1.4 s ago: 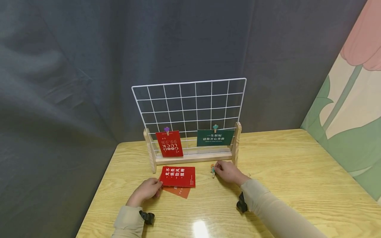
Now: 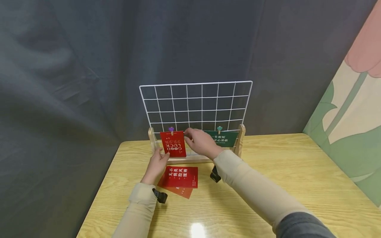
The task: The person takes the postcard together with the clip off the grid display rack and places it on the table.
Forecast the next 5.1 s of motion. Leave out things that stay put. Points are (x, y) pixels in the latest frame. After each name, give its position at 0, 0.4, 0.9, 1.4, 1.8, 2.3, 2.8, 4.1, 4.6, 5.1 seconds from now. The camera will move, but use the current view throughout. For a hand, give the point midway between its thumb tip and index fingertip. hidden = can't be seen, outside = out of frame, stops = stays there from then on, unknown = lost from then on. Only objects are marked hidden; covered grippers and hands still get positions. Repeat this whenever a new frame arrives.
red GOOD LUCK postcard: (173, 144) (174, 144) (174, 144) (173, 145) (173, 145) (173, 145) (174, 147) (173, 156) (175, 164) (177, 171)
wooden clip with purple ornament: (171, 130) (171, 130) (171, 130) (171, 130) (172, 131) (172, 131) (172, 131) (194, 142) (200, 149) (206, 155)
left hand: (169, 150) (170, 149) (171, 147) (168, 148) (168, 148) (167, 147) (168, 149) (166, 157) (168, 163) (170, 168)
right hand: (189, 137) (183, 132) (180, 130) (175, 129) (176, 131) (176, 131) (177, 131) (198, 142) (204, 149) (210, 156)

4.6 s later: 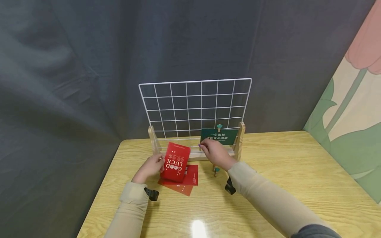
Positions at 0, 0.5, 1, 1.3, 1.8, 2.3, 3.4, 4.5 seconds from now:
red GOOD LUCK postcard: (176, 163) (177, 169) (179, 177) (179, 178) (178, 179) (179, 181) (182, 180) (182, 180)
wooden clip with purple ornament: (200, 147) (206, 154) (209, 162) (209, 162) (209, 165) (210, 167) stops
left hand: (169, 161) (170, 167) (171, 172) (171, 173) (172, 174) (173, 176) (182, 162) (198, 147)
right hand: (204, 147) (210, 154) (213, 162) (213, 163) (214, 166) (215, 168) (219, 153) (224, 132)

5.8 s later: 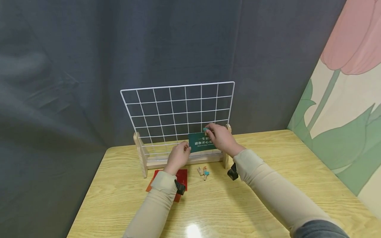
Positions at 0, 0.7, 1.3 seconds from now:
dark green postcard: (205, 141) (204, 143) (198, 148)
left hand: (195, 149) (194, 150) (187, 154)

